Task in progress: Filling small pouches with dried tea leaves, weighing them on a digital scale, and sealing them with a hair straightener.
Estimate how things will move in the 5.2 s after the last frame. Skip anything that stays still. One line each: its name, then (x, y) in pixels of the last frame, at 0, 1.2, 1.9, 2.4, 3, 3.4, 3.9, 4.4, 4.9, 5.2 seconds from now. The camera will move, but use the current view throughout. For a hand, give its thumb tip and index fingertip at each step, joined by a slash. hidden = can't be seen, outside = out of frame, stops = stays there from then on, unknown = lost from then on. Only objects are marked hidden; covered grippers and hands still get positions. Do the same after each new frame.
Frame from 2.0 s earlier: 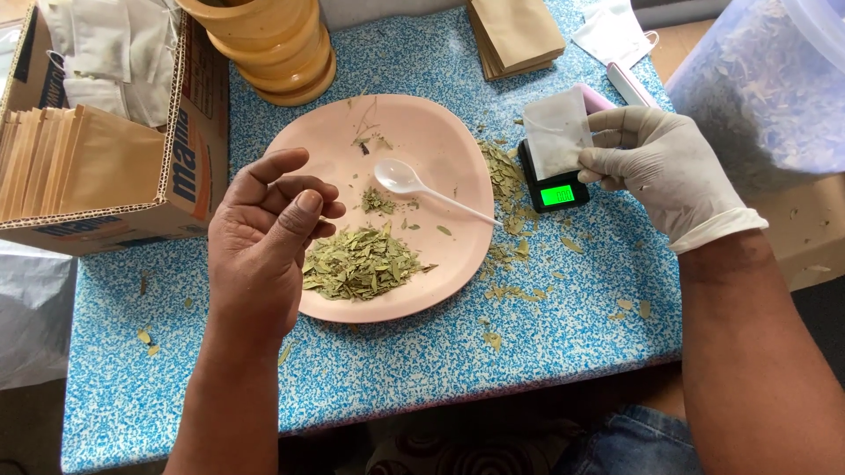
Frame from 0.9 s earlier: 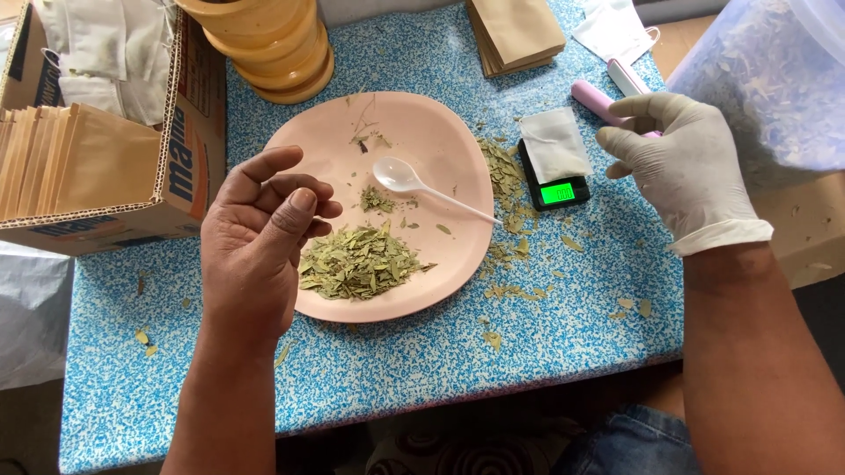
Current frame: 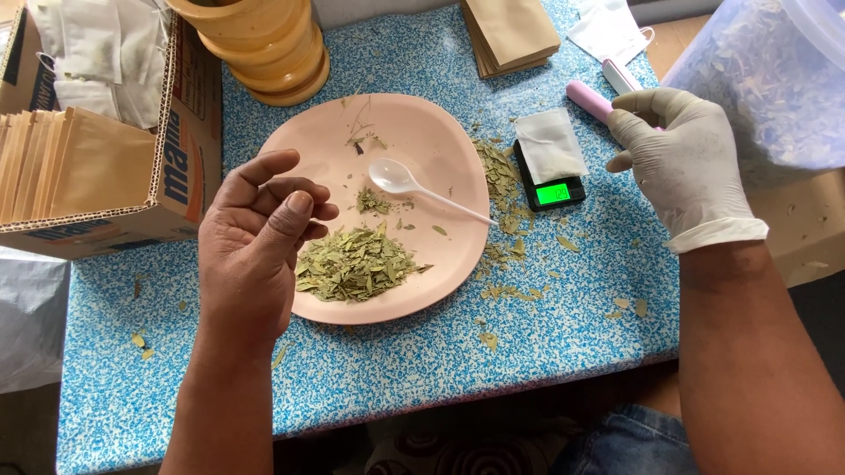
white tea pouch: (549, 145) (549, 145) (549, 145) (543, 145) (507, 159) (387, 265) (374, 226) (348, 212) (344, 209) (359, 226)
pink hair straightener: (614, 102) (614, 102) (614, 102) (614, 102) (614, 102) (614, 102) (614, 102) (622, 107) (512, 95) (383, 201)
left hand: (302, 196)/(295, 163) (303, 197)/(296, 164) (305, 197)/(298, 164) (297, 192)/(290, 159) (309, 199)/(305, 165) (383, 270)/(393, 183) (353, 230)/(356, 216) (320, 211)/(322, 197) (317, 208)/(320, 195) (342, 218)/(343, 203)
right hand: (605, 114)/(603, 107) (607, 114)/(602, 110) (577, 103)/(578, 83) (559, 118)/(548, 98) (533, 125)/(514, 128) (392, 240)/(375, 249) (571, 116)/(588, 69) (614, 128)/(649, 102) (550, 137)/(549, 53) (438, 243)/(434, 147)

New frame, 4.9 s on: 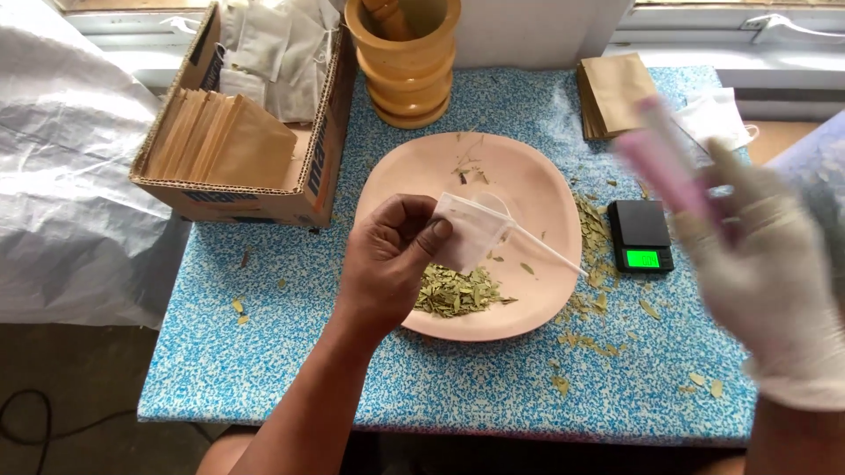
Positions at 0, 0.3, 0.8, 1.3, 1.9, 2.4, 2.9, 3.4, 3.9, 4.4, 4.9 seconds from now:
white tea pouch: (469, 232) (477, 250) (484, 265) (486, 267) (485, 266) (505, 227) stops
pink hair straightener: (676, 172) (537, 237) (528, 251) (527, 252) (524, 249) (551, 225) (552, 216) (547, 218) stops
left hand: (446, 227)/(447, 215) (465, 239)/(465, 227) (474, 245)/(481, 227) (474, 245)/(481, 227) (474, 248)/(479, 228) (424, 241)/(421, 221) (409, 243)/(406, 226) stops
right hand: (675, 210)/(697, 139) (549, 282)/(564, 196) (540, 283)/(543, 227) (538, 283)/(543, 231) (537, 279)/(543, 236) (558, 251)/(572, 206) (557, 241)/(572, 199) (552, 240)/(565, 203) (552, 242)/(566, 204) (554, 249)/(569, 207) (555, 248)/(570, 206)

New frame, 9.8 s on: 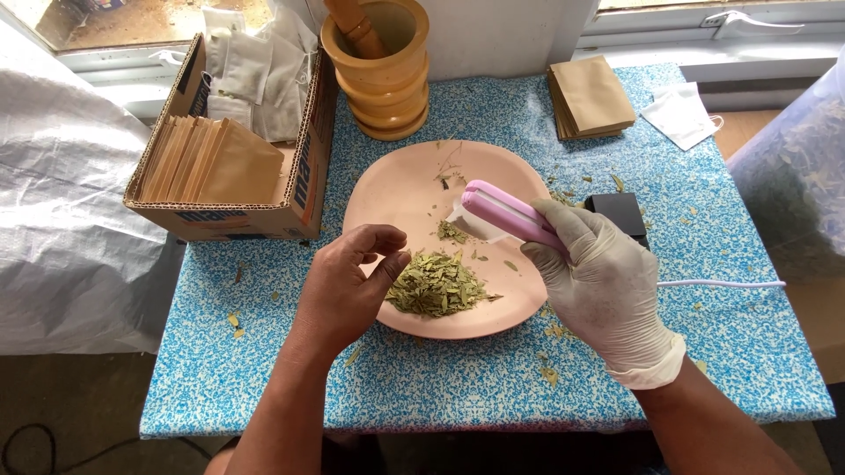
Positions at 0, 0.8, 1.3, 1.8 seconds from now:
white tea pouch: (477, 223) (469, 232) (469, 232) (443, 261)
pink hair straightener: (520, 219) (509, 225) (508, 225) (483, 251)
left hand: (407, 256)/(405, 241) (407, 257)/(403, 241) (409, 256)/(407, 242) (444, 262)/(439, 230)
right hand: (526, 241)/(537, 201) (515, 249)/(527, 208) (515, 248)/(526, 209) (493, 274)/(494, 231)

